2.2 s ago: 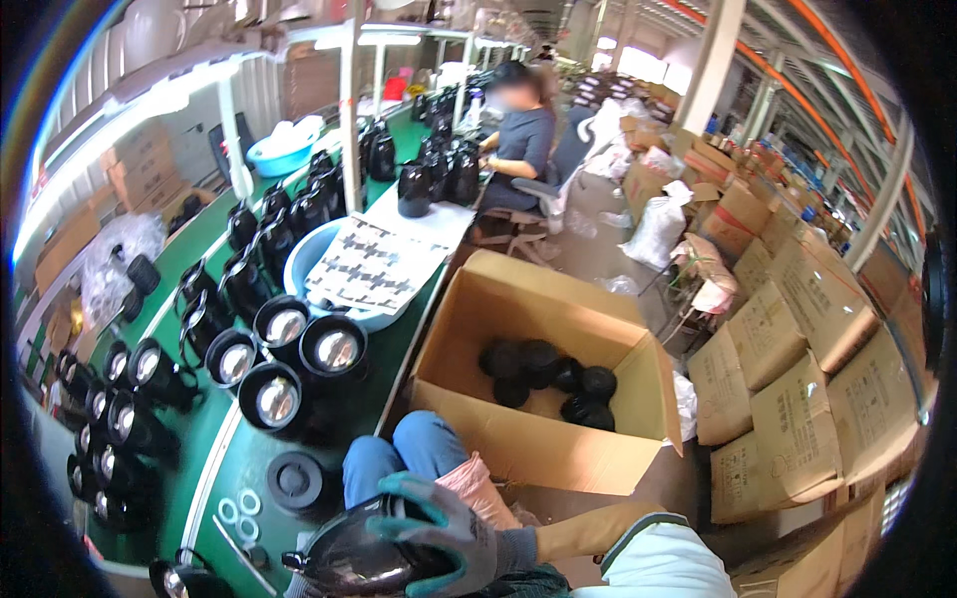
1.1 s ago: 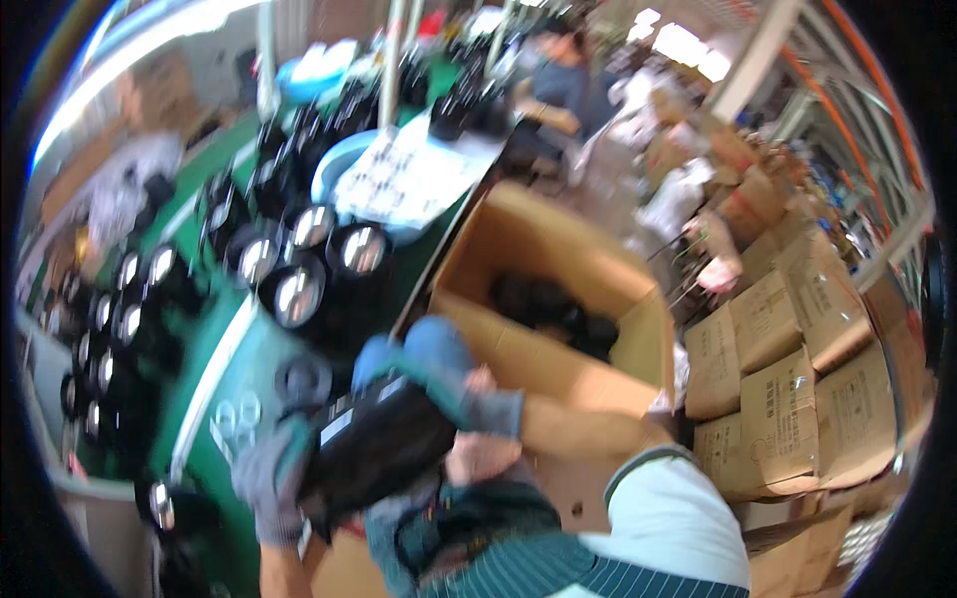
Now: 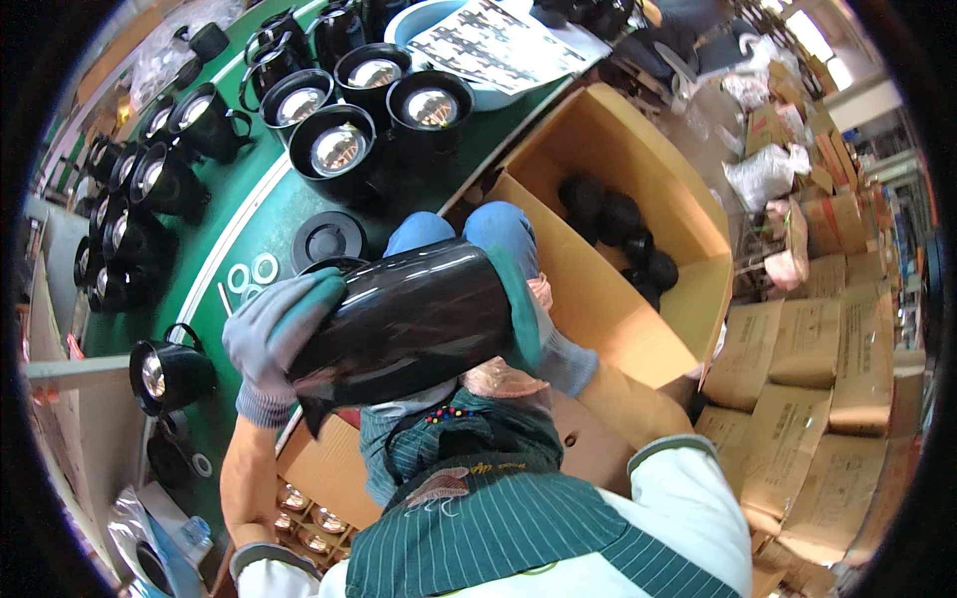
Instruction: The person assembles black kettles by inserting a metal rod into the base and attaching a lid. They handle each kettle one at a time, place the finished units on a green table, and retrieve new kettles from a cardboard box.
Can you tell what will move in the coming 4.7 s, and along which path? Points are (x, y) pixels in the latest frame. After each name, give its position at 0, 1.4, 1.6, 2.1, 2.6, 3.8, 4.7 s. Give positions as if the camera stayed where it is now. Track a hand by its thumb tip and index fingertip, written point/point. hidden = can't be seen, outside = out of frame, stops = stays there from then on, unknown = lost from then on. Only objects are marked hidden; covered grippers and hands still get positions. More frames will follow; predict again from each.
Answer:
black kettle: (404, 323) (451, 359) (442, 359) (456, 384) (456, 384) (456, 384) (455, 368)
metal T-handle socket wrench: hidden (324, 288) (441, 294) (459, 317) (463, 332) (433, 301) (364, 279)
left hand: (318, 325)/(312, 278) (317, 336)/(293, 281) (407, 329)/(415, 268) (429, 332)/(425, 299) (502, 267)/(510, 266) (460, 350)/(404, 313) (366, 332)/(332, 278)
right hand: (489, 299)/(468, 271) (519, 299)/(480, 228) (524, 270)/(474, 215) (489, 254)/(456, 279) (484, 479)/(493, 447) (471, 254)/(435, 255) (468, 376)/(479, 300)

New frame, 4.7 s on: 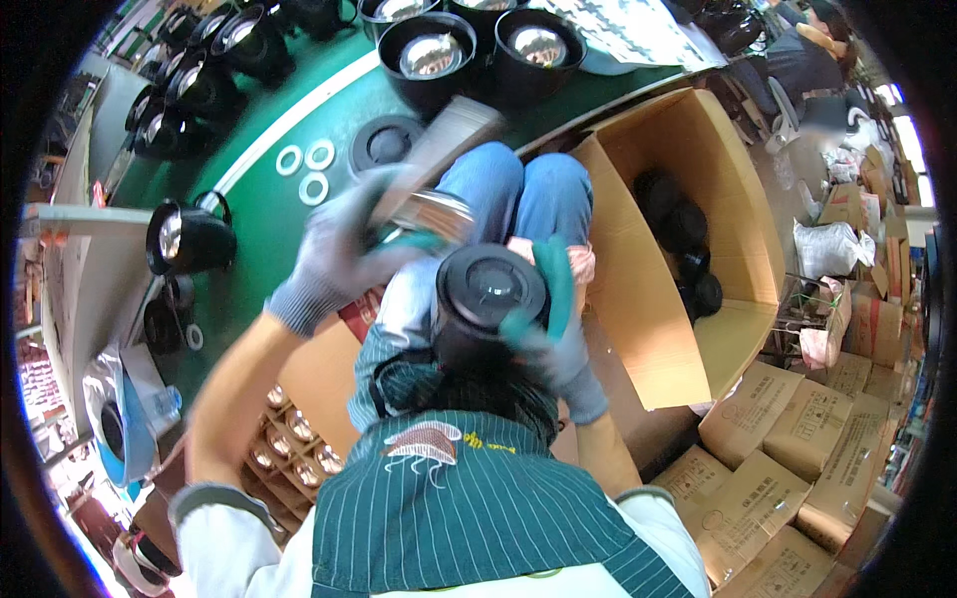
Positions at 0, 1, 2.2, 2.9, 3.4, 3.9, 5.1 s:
black kettle: (487, 311) (312, 128) (342, 16) stops
black kettle: (254, 46) (254, 46) outside (292, 188) (329, 294) (336, 278) (402, 273)
metal T-handle socket wrench: (431, 182) hidden (273, 211) stops
round black base lid: (387, 147) (387, 147) (387, 147) (387, 147) (387, 147) (359, 167) (509, 261)
left hand: (413, 239)/(397, 171) (257, 194)/(218, 167) outside (187, 257)/(174, 208) (336, 307)/(331, 268) (345, 297)/(341, 256) (314, 254)/(323, 223)
right hand: (500, 323)/(541, 250) (417, 72)/(383, 80) (519, 166)/(551, 162) (341, 267)/(340, 214) (354, 299)/(358, 229) (356, 238)/(372, 153) (486, 245)/(474, 215)

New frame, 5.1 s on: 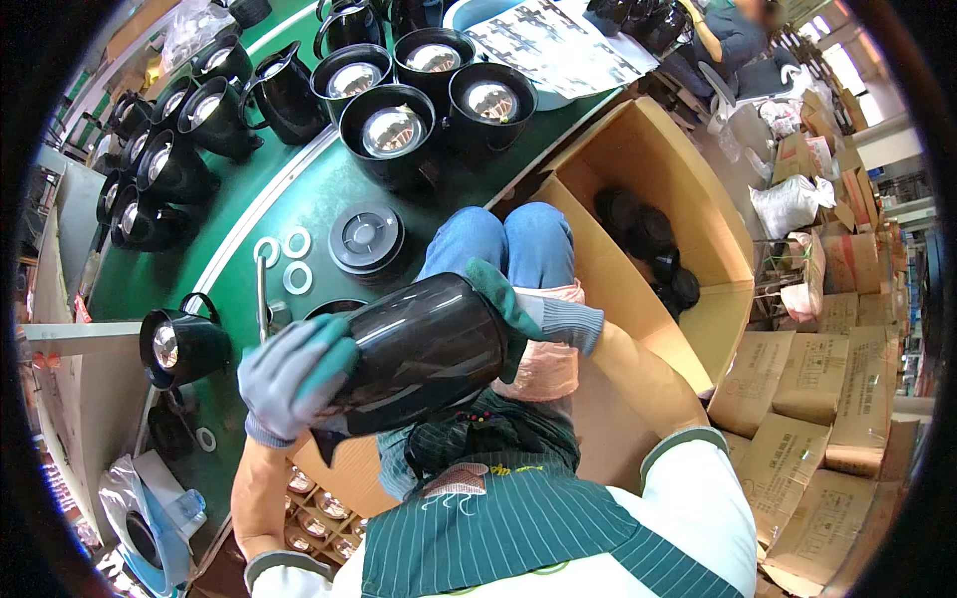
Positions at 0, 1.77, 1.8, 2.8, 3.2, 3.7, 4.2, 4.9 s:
black kettle: (411, 356) (430, 301) (435, 301) (503, 359) (491, 359) (491, 359) (491, 359) (520, 332)
metal T-handle socket wrench: (265, 303) (265, 303) (265, 303) (406, 274) (519, 308) (498, 341) (507, 327) (263, 311)
round black base lid: (504, 320) hidden hidden (508, 335) (495, 342) (495, 342) (495, 342) (549, 321)
left hand: (328, 358)/(331, 329) (359, 319)/(335, 269) (364, 316)/(338, 264) (394, 327)/(385, 266) (524, 360)/(488, 290) (515, 262)/(543, 257) (524, 239)/(536, 232) (275, 329)/(242, 317)
right hand: (480, 312)/(461, 283) (558, 328)/(528, 214) (565, 307)/(530, 210) (586, 301)/(522, 233) (528, 239)/(495, 230) (543, 457)/(537, 439) (504, 477)/(488, 416) (541, 405)/(569, 307)

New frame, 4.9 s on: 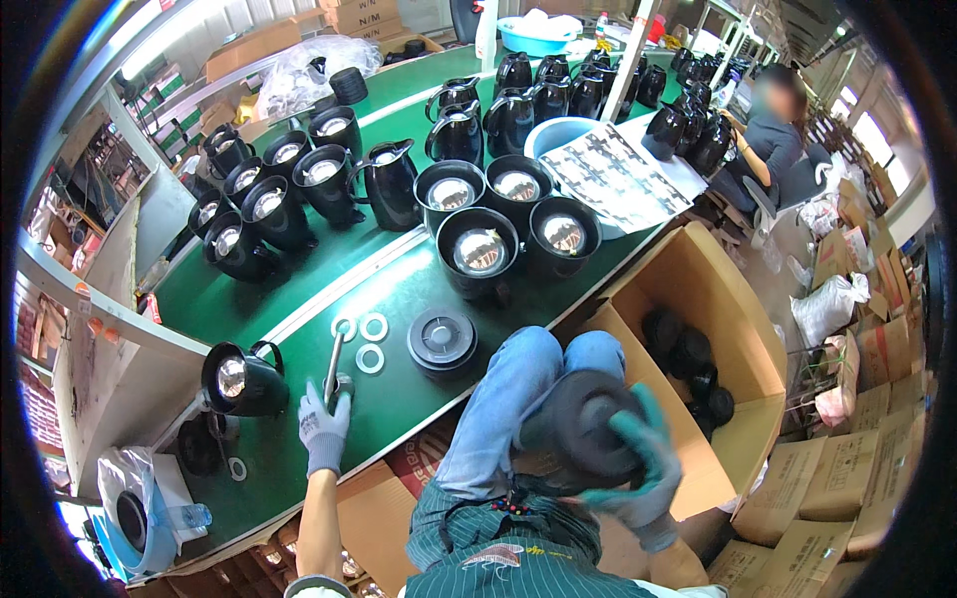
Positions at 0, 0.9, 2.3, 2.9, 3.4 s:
black kettle: (576, 434) (380, 218) (402, 163) stops
black kettle: (336, 133) (336, 133) (349, 105) (350, 310) (403, 416)
left hand: (344, 393)/(315, 373) (383, 236)/(362, 208) (346, 112)/(344, 98) (290, 347)/(296, 309) (374, 444)/(343, 422)
right hand: (583, 494)/(617, 418) (499, 356)/(472, 348) (488, 410)/(470, 394) (431, 352)/(391, 286) (451, 423)/(455, 385)

